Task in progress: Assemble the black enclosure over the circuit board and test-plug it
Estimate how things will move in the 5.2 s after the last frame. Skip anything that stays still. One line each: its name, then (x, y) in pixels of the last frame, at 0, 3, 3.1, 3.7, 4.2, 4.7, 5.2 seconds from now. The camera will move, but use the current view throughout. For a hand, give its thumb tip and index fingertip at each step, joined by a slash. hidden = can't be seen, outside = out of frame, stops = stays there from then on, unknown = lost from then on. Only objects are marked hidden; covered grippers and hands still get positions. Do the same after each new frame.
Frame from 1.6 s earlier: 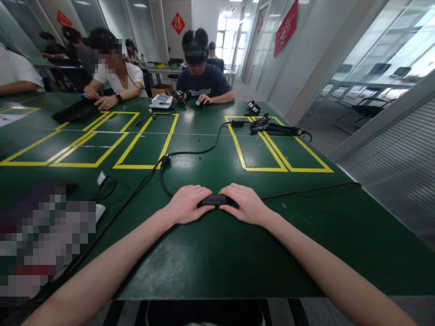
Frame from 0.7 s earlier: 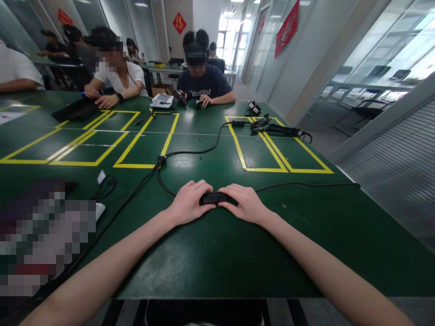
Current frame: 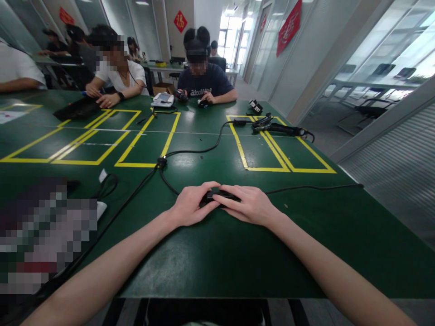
green circuit board with black power cord: hidden (306, 170) (306, 169) (314, 166) (276, 187) (223, 216) (224, 209)
black plastic enclosure top half: (216, 192) hidden hidden hidden hidden (219, 203) (220, 194)
black plastic enclosure bottom half: (214, 199) (302, 176) (302, 174) (302, 173) (270, 196) (221, 231) (222, 228)
left hand: (218, 201)/(219, 186) (214, 200)/(214, 204) (214, 200)/(214, 204) (215, 203)/(215, 205) (215, 202)/(214, 205) (219, 223)/(213, 204) (217, 223)/(216, 199)
right hand: (224, 207)/(212, 198) (313, 168)/(315, 166) (311, 168)/(310, 168) (311, 167)/(318, 164) unknown

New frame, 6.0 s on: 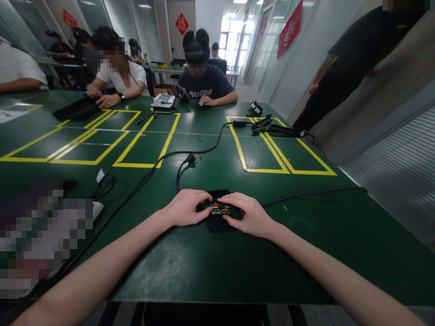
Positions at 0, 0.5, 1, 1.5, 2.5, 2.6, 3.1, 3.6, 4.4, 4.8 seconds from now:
green circuit board with black power cord: (220, 209) (217, 202) (217, 201) (217, 201) (217, 199) (216, 199) (216, 196) (218, 192) (217, 203) (218, 201)
black plastic enclosure top half: (218, 194) (218, 189) (216, 187) (216, 187) (215, 188) (215, 187) (214, 183) stops
black plastic enclosure bottom half: (220, 225) (218, 218) (218, 217) (217, 217) (218, 214) (218, 213) (218, 210) stops
left hand: (210, 208)/(211, 204) (210, 200)/(213, 195) (208, 199)/(211, 191) (210, 205)/(211, 190) (208, 209)/(208, 189) (208, 209)/(208, 189) (208, 206)/(207, 186) (202, 191)/(197, 196) (202, 200)/(194, 204) (203, 200)/(202, 203)
right hand: (226, 215)/(216, 203) (224, 209)/(218, 196) (225, 208)/(219, 199) (228, 216)/(224, 192) (236, 203)/(227, 198) (237, 200)/(230, 200) (234, 195)/(233, 197) (235, 192)/(242, 201) (236, 202)/(232, 203) (236, 200)/(226, 198)

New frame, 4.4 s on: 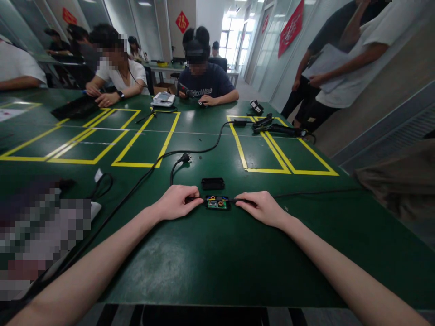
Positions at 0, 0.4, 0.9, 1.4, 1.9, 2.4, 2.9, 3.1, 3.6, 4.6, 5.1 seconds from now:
black plastic enclosure top half: (213, 184) (213, 184) (213, 184) (213, 183) (217, 188) (219, 192) (220, 192) (220, 192) (219, 196) (218, 199) (219, 203)
left hand: (202, 200)/(194, 204) (203, 200)/(202, 203) (204, 200)/(206, 202) (206, 197)/(206, 184) (209, 210)/(213, 193) (208, 209)/(218, 180) (208, 209)/(218, 181) (208, 210)/(218, 181) (209, 210)/(217, 187) (206, 209)/(211, 200) (211, 208)/(209, 205)
right hand: (236, 202)/(233, 203) (236, 200)/(226, 198) (236, 201)/(229, 202) (237, 197)/(230, 194) (234, 193)/(226, 192) (231, 192)/(228, 186) (231, 194)/(228, 189) (231, 195)/(228, 190) (231, 202)/(232, 199) (229, 210)/(222, 199) (223, 210)/(219, 201)

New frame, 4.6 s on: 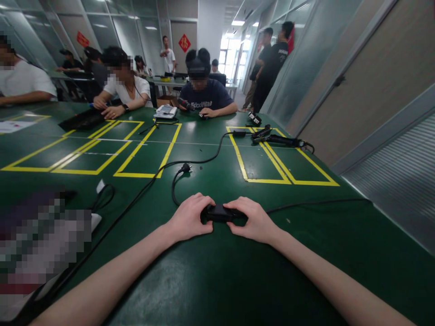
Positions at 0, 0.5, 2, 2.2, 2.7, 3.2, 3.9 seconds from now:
black plastic enclosure top half: (219, 211) (220, 215) (218, 211) (219, 212) (218, 213) (221, 216) (215, 219)
black plastic enclosure bottom half: (219, 218) (220, 222) (219, 219) (220, 220) (220, 221) (223, 226) (217, 228)
left hand: (207, 221)/(211, 212) (212, 220)/(209, 217) (221, 218)/(212, 213) (221, 224)/(210, 212) (221, 226)/(212, 215) (223, 223)/(217, 217) (223, 224)/(214, 221)
right hand: (230, 222)/(223, 211) (224, 222)/(220, 213) (229, 219)/(218, 211) (228, 223)/(219, 209) (229, 223)/(219, 210) (228, 229)/(217, 211) (223, 234)/(214, 216)

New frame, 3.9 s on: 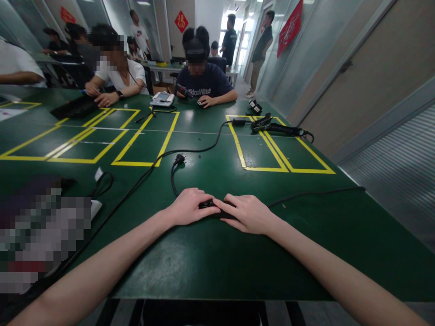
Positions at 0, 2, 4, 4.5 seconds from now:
green circuit board with black power cord: hidden hidden (296, 171) (225, 210)
black plastic enclosure top half: (213, 206) hidden hidden (224, 197)
black plastic enclosure bottom half: (215, 213) (301, 175) (287, 173) (224, 223)
left hand: (220, 209)/(212, 208) (210, 200)/(209, 204) (210, 199)/(208, 204) (214, 213)/(218, 199)
right hand: (220, 219)/(212, 202) (312, 169)/(311, 167) (290, 172)/(295, 169) (229, 217)/(218, 205)

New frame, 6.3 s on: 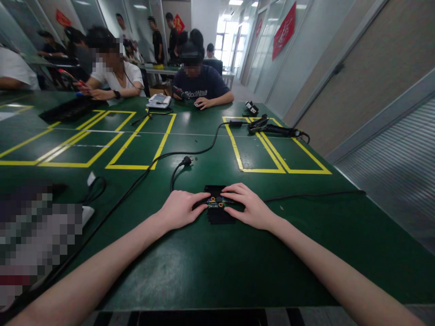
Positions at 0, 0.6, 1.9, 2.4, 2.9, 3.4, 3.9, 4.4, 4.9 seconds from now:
black plastic enclosure bottom half: (220, 217) (220, 217) (216, 215) (215, 215) (214, 214) (214, 214) (214, 214) (214, 214) (214, 207)
left hand: (206, 205)/(209, 195) (206, 207)/(207, 190) (203, 211)/(202, 192) (203, 210)/(202, 192) (204, 208)/(202, 190) (199, 196)/(193, 203) (199, 200)/(188, 210) (200, 202)/(191, 207) (201, 200)/(197, 202)
right hand: (225, 208)/(217, 199) (232, 214)/(224, 190) (229, 207)/(225, 194) (233, 202)/(236, 203) (234, 198)/(237, 202) (237, 195)/(242, 206) (237, 199)/(245, 212) (234, 202)/(237, 209) (234, 202)/(226, 201)

